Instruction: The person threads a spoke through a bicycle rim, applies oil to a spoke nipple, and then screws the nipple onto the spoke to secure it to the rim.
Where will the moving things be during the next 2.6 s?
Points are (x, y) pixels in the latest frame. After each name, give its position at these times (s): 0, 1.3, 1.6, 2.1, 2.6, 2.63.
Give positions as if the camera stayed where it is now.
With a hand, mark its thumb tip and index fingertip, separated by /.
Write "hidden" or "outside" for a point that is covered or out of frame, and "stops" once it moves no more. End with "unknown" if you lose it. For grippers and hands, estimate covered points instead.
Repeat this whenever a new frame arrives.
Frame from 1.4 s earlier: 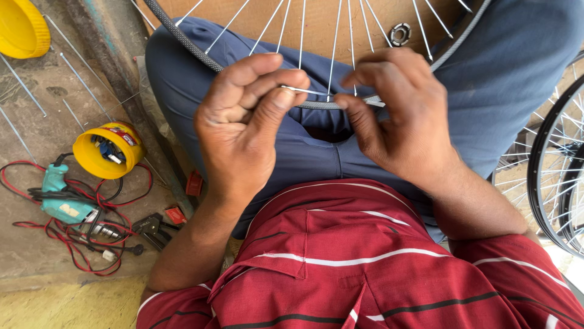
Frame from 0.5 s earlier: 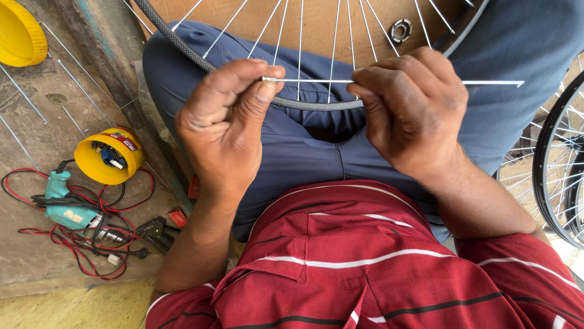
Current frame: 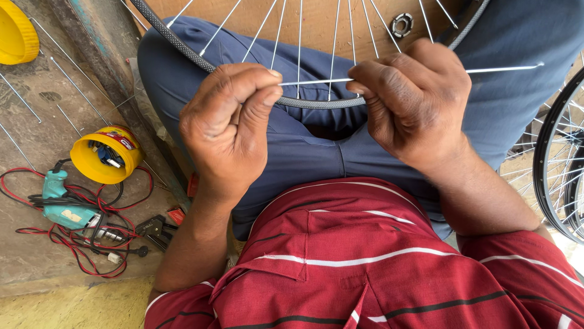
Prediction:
silver bicycle spoke: (401, 76) (267, 82) (270, 76) (271, 84) (287, 90) (285, 87)
left hand: (278, 80)/(271, 80) (126, 37)/(143, 37) (128, 34)/(141, 33) (124, 41)/(144, 40) (203, 68)/(204, 73) (198, 65)/(197, 74)
right hand: (350, 82)/(361, 78) (388, 126)/(391, 123) (400, 109)/(407, 110) (404, 122)/(400, 130) (374, 109)/(364, 108) (377, 104)/(367, 103)

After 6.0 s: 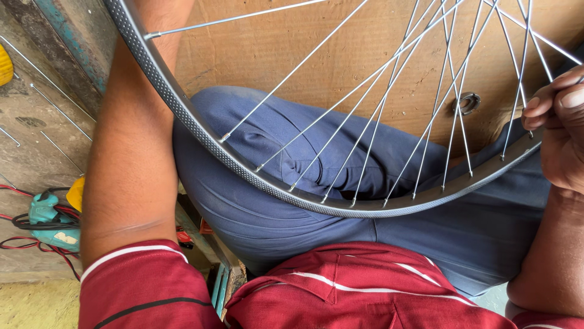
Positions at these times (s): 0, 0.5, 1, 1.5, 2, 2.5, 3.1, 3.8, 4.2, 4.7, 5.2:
silver bicycle spoke: (538, 37) (544, 29) (405, 71) (271, 238) (275, 268) (290, 272) (322, 243) (303, 214) (349, 237) (358, 254) (379, 259)
small silver spoke nipple: hidden hidden hidden (27, 288) (30, 322) outside (115, 232) (128, 230) (194, 229) (255, 229) (286, 256)
right hand: (573, 100)/(557, 109) (575, 94)/(561, 103) (523, 169)/(519, 170) (464, 238)/(463, 238) (478, 259)/(472, 266) (490, 255)/(485, 264) (491, 253)/(485, 241) (473, 232)/(469, 228) (436, 260)/(432, 254) (426, 277)/(442, 277) (440, 258)/(455, 267)

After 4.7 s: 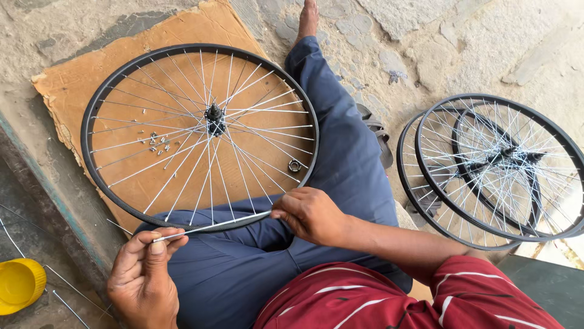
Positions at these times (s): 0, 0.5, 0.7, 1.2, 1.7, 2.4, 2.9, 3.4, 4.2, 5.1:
silver bicycle spoke: (224, 224) (228, 214) (227, 212) (204, 219) (199, 229) (278, 206) (362, 170) (378, 173) (397, 177) (376, 183)
small silver spoke nipple: (159, 239) (172, 229) (163, 223) (112, 228) (111, 232) hidden hidden (386, 179) (385, 180) (380, 170)
oil bottle with blue cap and nozzle: hidden hidden hidden hidden hidden hidden (447, 252) (447, 252) (438, 235) (472, 174)
left hand: (158, 239)/(160, 231) (165, 227)/(172, 223) (160, 224)/(162, 217) (112, 233)/(112, 223) (106, 237)/(110, 226) (265, 191)/(268, 181) (359, 190)/(359, 186) (389, 178)/(388, 178) (387, 183)/(389, 182) (377, 166)/(382, 167)
right hand: (272, 217)/(279, 212) (271, 205)/(276, 202) (272, 207)/(272, 200) (290, 199)/(286, 201) (290, 226)/(280, 233) (320, 238)/(313, 235) (379, 216)/(367, 214) (424, 250)/(419, 228) (417, 266)/(412, 245) (419, 230)/(427, 199)

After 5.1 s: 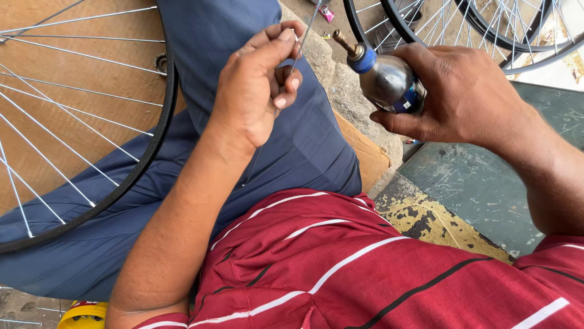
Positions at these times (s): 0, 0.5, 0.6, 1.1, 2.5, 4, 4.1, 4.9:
silver bicycle spoke: (294, 66) (296, 80) (297, 80) (297, 81) (297, 82) (301, 78) (303, 77) (311, 71)
small silver spoke nipple: (296, 37) (313, 23) (315, 23) (314, 26) (309, 24) (311, 28) (310, 28) (315, 22)
oil bottle with blue cap and nozzle: (388, 82) (400, 91) (400, 90) (365, 86) (333, 88) (320, 86) (313, 86) (301, 79)
left hand: (286, 32)/(299, 28) (295, 22)/(314, 23) (296, 22)/(314, 22) (300, 21)/(317, 19) (297, 23)/(314, 24) (298, 24)/(312, 28) (297, 23)/(311, 28) (303, 17)/(317, 25)
right hand: (380, 121)/(395, 59) (378, 119)/(396, 66) (377, 118)/(396, 66) (382, 115)/(402, 68) (380, 111)/(401, 70) (393, 106)/(425, 66) (392, 105)/(423, 65) (392, 96)/(420, 54)

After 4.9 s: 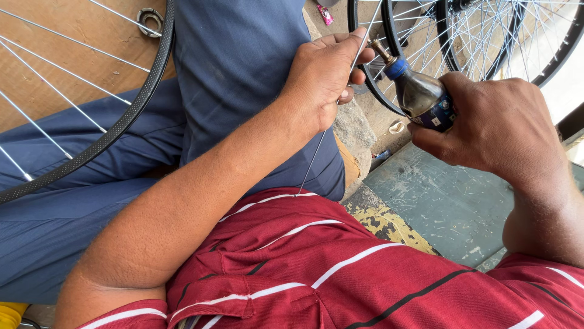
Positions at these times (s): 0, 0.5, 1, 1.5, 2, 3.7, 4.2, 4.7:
oil bottle with blue cap and nozzle: (423, 99) (423, 98) (421, 102) (423, 103) (437, 94) (449, 97) (437, 93) (394, 123)
right hand: (419, 130)/(451, 103) (417, 130)/(448, 102) (415, 134)/(445, 105) (416, 133)/(443, 103) (420, 126)/(459, 102) (431, 124)/(461, 99) (421, 124)/(444, 91) (383, 139)/(390, 114)

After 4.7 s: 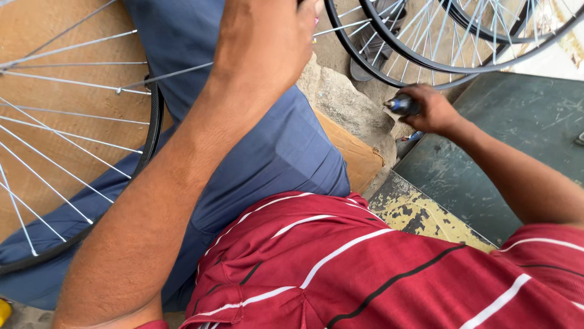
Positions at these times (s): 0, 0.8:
oil bottle with blue cap and nozzle: (405, 105) (433, 240)
right hand: (403, 122)/(402, 95) (347, 131)/(346, 119)

